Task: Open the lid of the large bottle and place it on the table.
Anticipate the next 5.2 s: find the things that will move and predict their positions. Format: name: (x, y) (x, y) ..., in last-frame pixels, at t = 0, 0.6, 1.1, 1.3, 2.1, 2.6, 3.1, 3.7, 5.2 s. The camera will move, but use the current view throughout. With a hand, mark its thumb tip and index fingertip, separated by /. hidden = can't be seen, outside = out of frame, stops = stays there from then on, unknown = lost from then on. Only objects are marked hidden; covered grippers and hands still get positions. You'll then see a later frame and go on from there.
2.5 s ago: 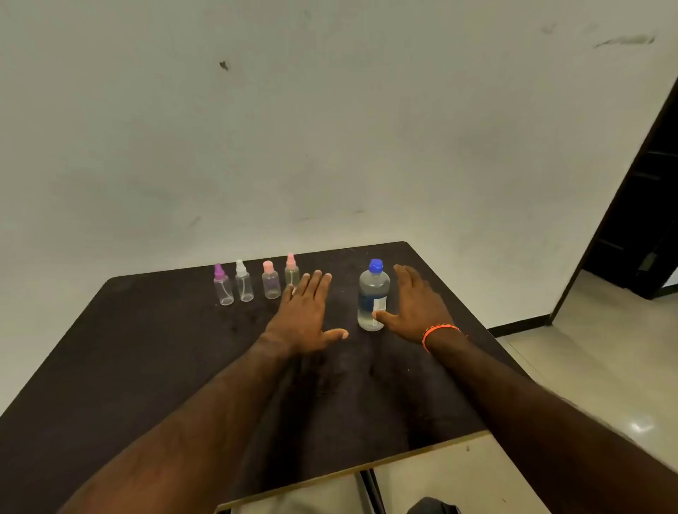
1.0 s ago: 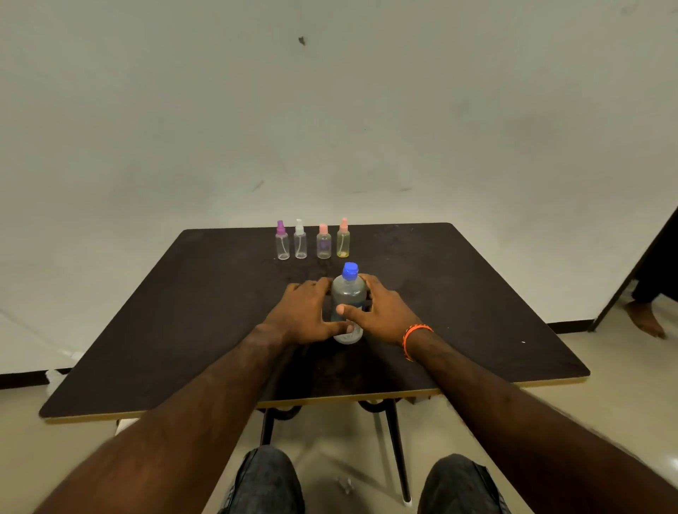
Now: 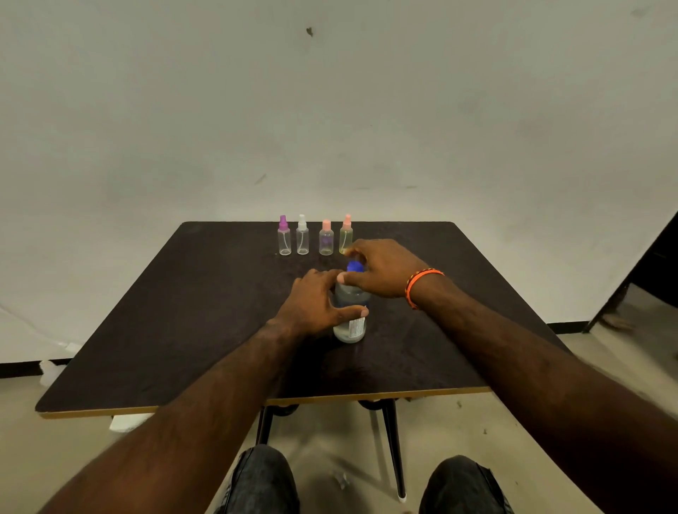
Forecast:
large clear bottle with blue and white label: (351, 307) (351, 308) (350, 307) (350, 307) (351, 308) (350, 308) (350, 307) (351, 306) (374, 296)
blue screw cap: (355, 267) (354, 264) (352, 264) (352, 269) (355, 266) (354, 267) (353, 268) (397, 266) hidden
left hand: (368, 306)/(353, 284) (368, 307)/(352, 284) (364, 309)/(352, 284) (364, 309)/(351, 285) (364, 308)/(350, 285) (365, 309)/(350, 287) (368, 309)/(353, 290) (368, 309)/(351, 286) (396, 297)/(371, 272)
right hand: (345, 274)/(348, 260) (349, 271)/(346, 265) (348, 269)/(348, 265) (350, 278)/(339, 261) (345, 276)/(349, 262) (343, 277)/(349, 261) (365, 276)/(342, 262) (399, 272)/(387, 257) (433, 315)/(440, 297)

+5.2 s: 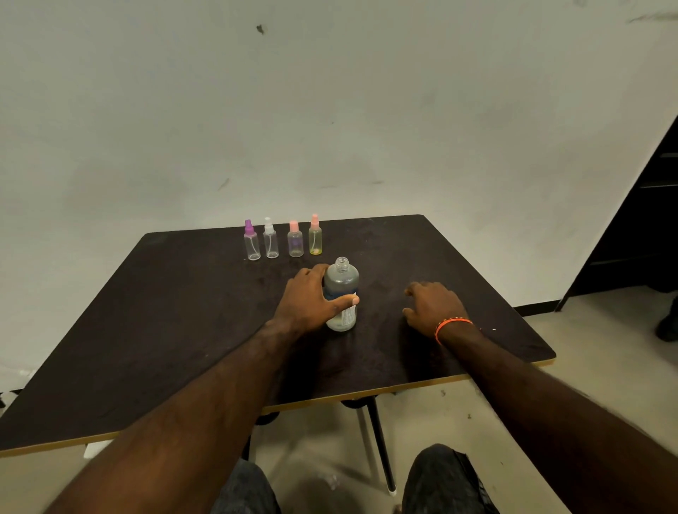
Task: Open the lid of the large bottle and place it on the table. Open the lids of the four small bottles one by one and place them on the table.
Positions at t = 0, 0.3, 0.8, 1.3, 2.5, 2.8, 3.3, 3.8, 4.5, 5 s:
large clear bottle with blue and white label: (341, 296) (374, 281) (389, 276) (392, 271) stops
small yellow-tinted bottle: (316, 241) (316, 241) (316, 241) (316, 241) (316, 253) (320, 278) (319, 311) stops
pink spray top with tube: (315, 220) (315, 220) (315, 220) (315, 220) (317, 231) (320, 254) (319, 286) (319, 287) (322, 282) (323, 282)
left hand: (362, 295)/(337, 272) (392, 283)/(368, 263) (404, 290)/(375, 259) (319, 288)/(296, 247) (297, 279)/(285, 244) (305, 300)/(295, 260) (320, 321)/(314, 284) (324, 309)/(320, 302) stops
right hand: (403, 309)/(409, 290) (408, 306)/(420, 274) (418, 304)/(431, 267) (351, 279)/(343, 264) (314, 252)/(324, 234) (317, 280)/(328, 251) (316, 317)/(326, 275) (314, 300)/(320, 281) (312, 287)/(324, 281) (316, 288)/(322, 282)

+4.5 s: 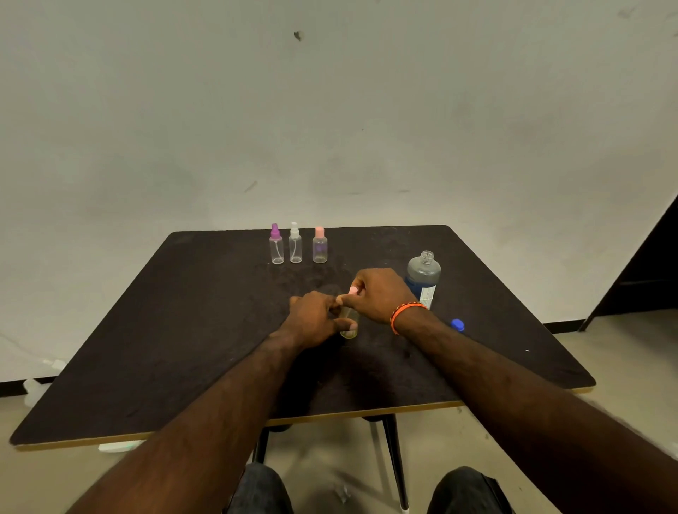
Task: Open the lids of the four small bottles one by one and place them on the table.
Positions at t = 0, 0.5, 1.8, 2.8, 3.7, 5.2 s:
small yellow-tinted bottle: (350, 321) (349, 321) (377, 323) (328, 321) (231, 309) (231, 311)
pink spray top with tube: (353, 291) (353, 292) (454, 335) hidden (435, 337) (435, 337)
small purple-tinted bottle: (320, 250) (320, 250) (320, 250) (320, 250) (320, 250) (327, 273)
pink screw cap: (319, 232) (319, 232) (319, 232) (319, 232) (319, 232) (327, 252)
left hand: (353, 318)/(344, 310) (352, 319)/(343, 314) (382, 324)/(372, 316) (335, 322)/(321, 319) (251, 307)/(217, 268) (327, 293)/(306, 260)
right hand: (342, 296)/(353, 290) (345, 297)/(351, 291) (445, 333)/(455, 332) (391, 325)/(398, 322) (352, 332)/(356, 325) (324, 276)/(332, 260)

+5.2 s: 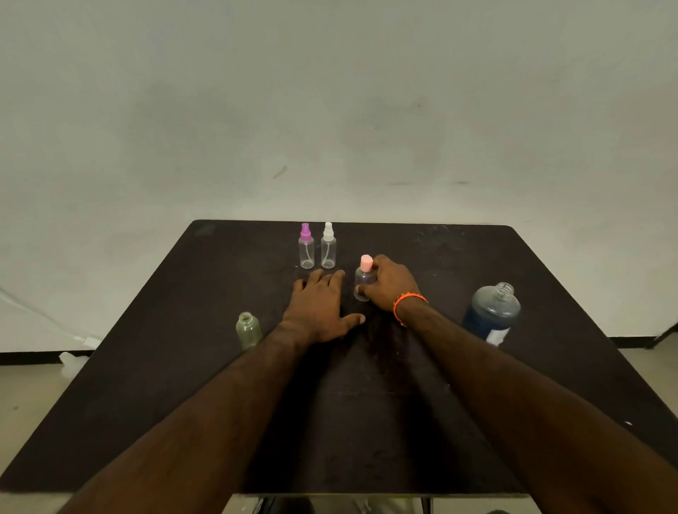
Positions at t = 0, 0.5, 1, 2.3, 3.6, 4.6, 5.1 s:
small purple-tinted bottle: (363, 285) (375, 355) (375, 360) (376, 360) (394, 353) (391, 354) (291, 363)
pink screw cap: (366, 262) (378, 326) (380, 334) (379, 330) (441, 331) (471, 360) (483, 372)
left hand: (363, 314)/(340, 269) (380, 376)/(370, 336) (384, 373)/(369, 345) (384, 363)/(375, 342) (400, 363)/(384, 329) (399, 365)/(384, 325) (297, 373)/(277, 340)
right hand: (359, 290)/(371, 270) (370, 362)/(384, 337) (375, 342)/(383, 335) (373, 334)/(383, 323) (439, 339)/(441, 332) (458, 379)/(470, 361) (348, 376)/(353, 344)

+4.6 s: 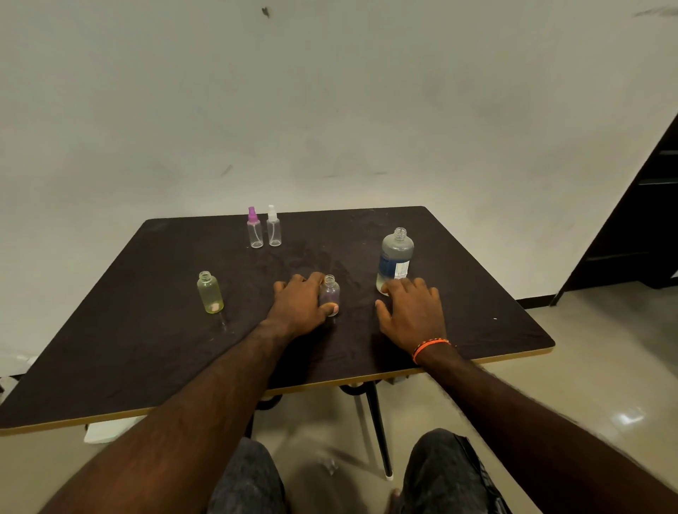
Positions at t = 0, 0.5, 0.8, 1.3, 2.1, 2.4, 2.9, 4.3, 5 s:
small purple-tinted bottle: (329, 296) (248, 310) (223, 314) stops
pink screw cap: (390, 294) (402, 304) (402, 304) (402, 304) (402, 304) (402, 304) (402, 304) (402, 304) hidden
small clear bottle: (273, 232) (273, 232) (273, 232) (273, 232) (273, 233) (286, 248) (313, 286) (318, 297) (318, 297)
white spray top with tube: (271, 212) (271, 212) (271, 212) (271, 212) (272, 213) (284, 226) (310, 262) (318, 270) (316, 271)
left hand: (335, 301)/(323, 275) (253, 315)/(235, 294) (235, 324)/(205, 292) (267, 252)/(228, 210) (261, 238)/(231, 198) (262, 241)/(232, 201) (299, 288)/(281, 225) (325, 295)/(315, 289) (324, 296)/(314, 287)
right hand: (377, 301)/(386, 289) (295, 309)/(298, 288) (279, 314)/(281, 280) (298, 271)/(301, 239) (274, 235)/(280, 217) (284, 247)/(291, 232) (309, 290)/(316, 268) (316, 275)/(318, 272) (316, 280)/(312, 267)

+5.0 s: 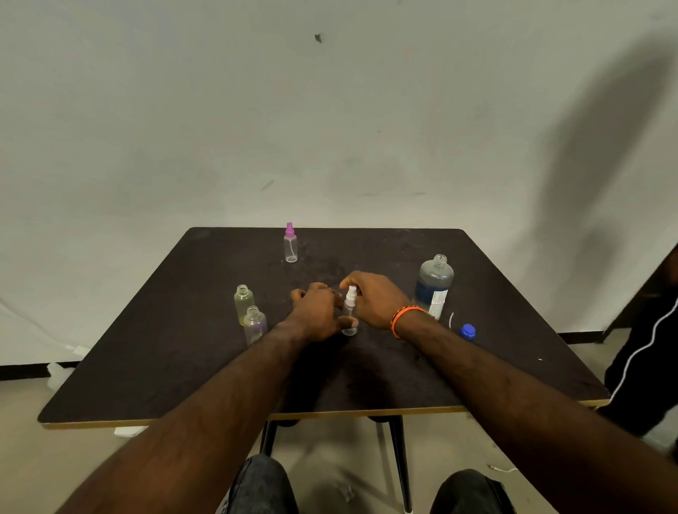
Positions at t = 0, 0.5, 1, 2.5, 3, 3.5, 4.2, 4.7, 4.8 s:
small clear bottle: (350, 319) (350, 319) (350, 320) (372, 317) (372, 319) (372, 319) (373, 320) (359, 323) (347, 315)
white spray top with tube: (351, 294) (352, 293) (352, 291) (424, 290) (415, 333) (417, 327) (413, 330) hidden hidden
left hand: (356, 318)/(346, 308) (355, 319)/(346, 311) (353, 320)/(344, 312) (376, 321)/(360, 322) (377, 323)/(360, 323) (378, 323)/(361, 323) (379, 325)/(363, 314) (364, 326)/(345, 320) (355, 319)/(336, 315)
right hand: (350, 302)/(346, 288) (349, 305)/(345, 283) (346, 301)/(347, 278) (416, 292)/(424, 287) (406, 330)/(419, 317) (411, 330)/(425, 323) (405, 329)/(420, 319) (390, 326)/(402, 319) (381, 328)/(392, 321)

